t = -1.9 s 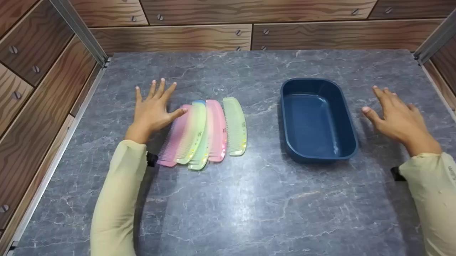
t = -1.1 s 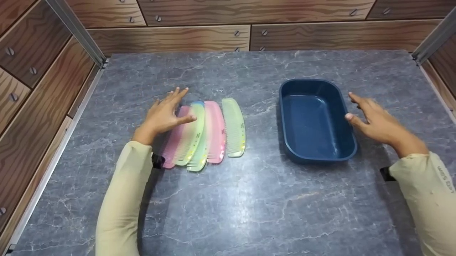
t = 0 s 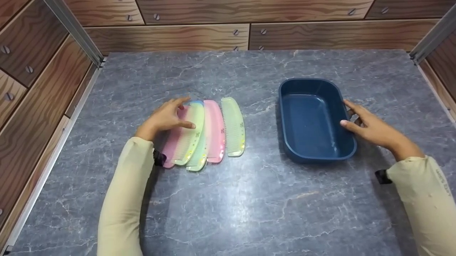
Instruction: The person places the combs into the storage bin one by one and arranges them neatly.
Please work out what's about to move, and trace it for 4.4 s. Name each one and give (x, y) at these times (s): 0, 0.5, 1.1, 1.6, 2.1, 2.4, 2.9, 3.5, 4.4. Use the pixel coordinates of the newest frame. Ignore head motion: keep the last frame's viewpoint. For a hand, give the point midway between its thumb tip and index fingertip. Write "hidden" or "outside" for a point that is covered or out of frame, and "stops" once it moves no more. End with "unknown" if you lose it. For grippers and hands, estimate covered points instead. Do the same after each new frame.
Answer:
light green comb: (192, 134) (192, 134) (192, 135) (191, 135) (191, 135) (191, 135) (191, 134) (193, 127) (213, 115)
left hand: (200, 116) (200, 119) (199, 122) (201, 119) (200, 118) (200, 117) (200, 114) (199, 105) (214, 92)

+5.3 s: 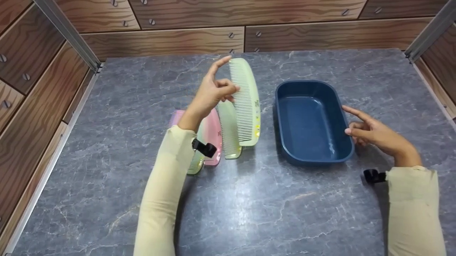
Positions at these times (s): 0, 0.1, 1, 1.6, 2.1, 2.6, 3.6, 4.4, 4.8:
light green comb: (246, 102) (251, 101) (295, 101) (312, 110) (317, 118) (318, 124) (320, 129) stops
left hand: (241, 78) (247, 78) (288, 79) (307, 89) (316, 97) (317, 105) (315, 112) (322, 107) (317, 99)

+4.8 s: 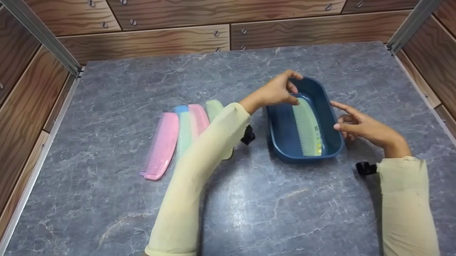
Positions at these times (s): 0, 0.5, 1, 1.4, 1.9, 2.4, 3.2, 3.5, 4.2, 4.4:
pink comb: (199, 120) (199, 120) (199, 120) (199, 120) (199, 120) (199, 120) (199, 120) (197, 138) stops
left hand: (305, 95) (288, 87) (262, 84) (245, 88) (231, 94) (215, 100) (205, 108) (204, 111) (202, 116) (203, 116)

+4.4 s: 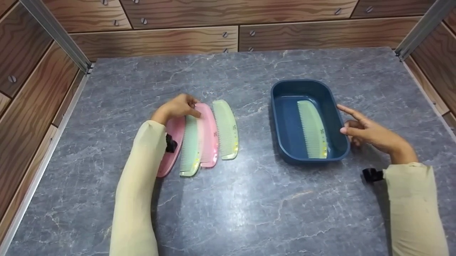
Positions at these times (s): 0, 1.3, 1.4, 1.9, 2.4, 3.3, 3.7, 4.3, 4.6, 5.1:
pink comb: (207, 135) (209, 131) (210, 130) (214, 128) (222, 118) (249, 102) (267, 101) (283, 102) (286, 105) (291, 112)
left hand: (209, 115) (212, 109) (213, 108) (217, 104) (222, 92) (248, 76) (263, 74) (277, 77) (281, 81) (289, 89)

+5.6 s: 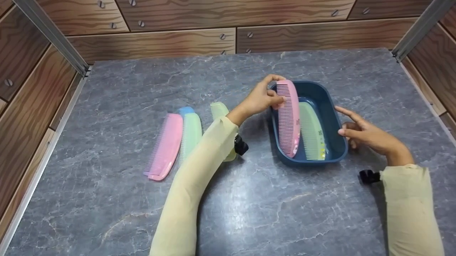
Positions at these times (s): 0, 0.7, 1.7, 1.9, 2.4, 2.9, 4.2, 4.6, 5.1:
pink comb: (289, 119) (287, 120) (285, 123) (285, 123) (291, 132) stops
left hand: (289, 95) (288, 98) (284, 102) (284, 102) (285, 102) (293, 101) (313, 124) (309, 131) (305, 136)

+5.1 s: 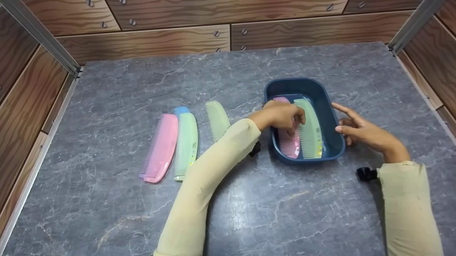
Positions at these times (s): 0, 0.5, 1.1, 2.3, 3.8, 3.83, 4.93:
left hand: (302, 134) (297, 135) (297, 136) (298, 134) (239, 95) (237, 95) (187, 105)

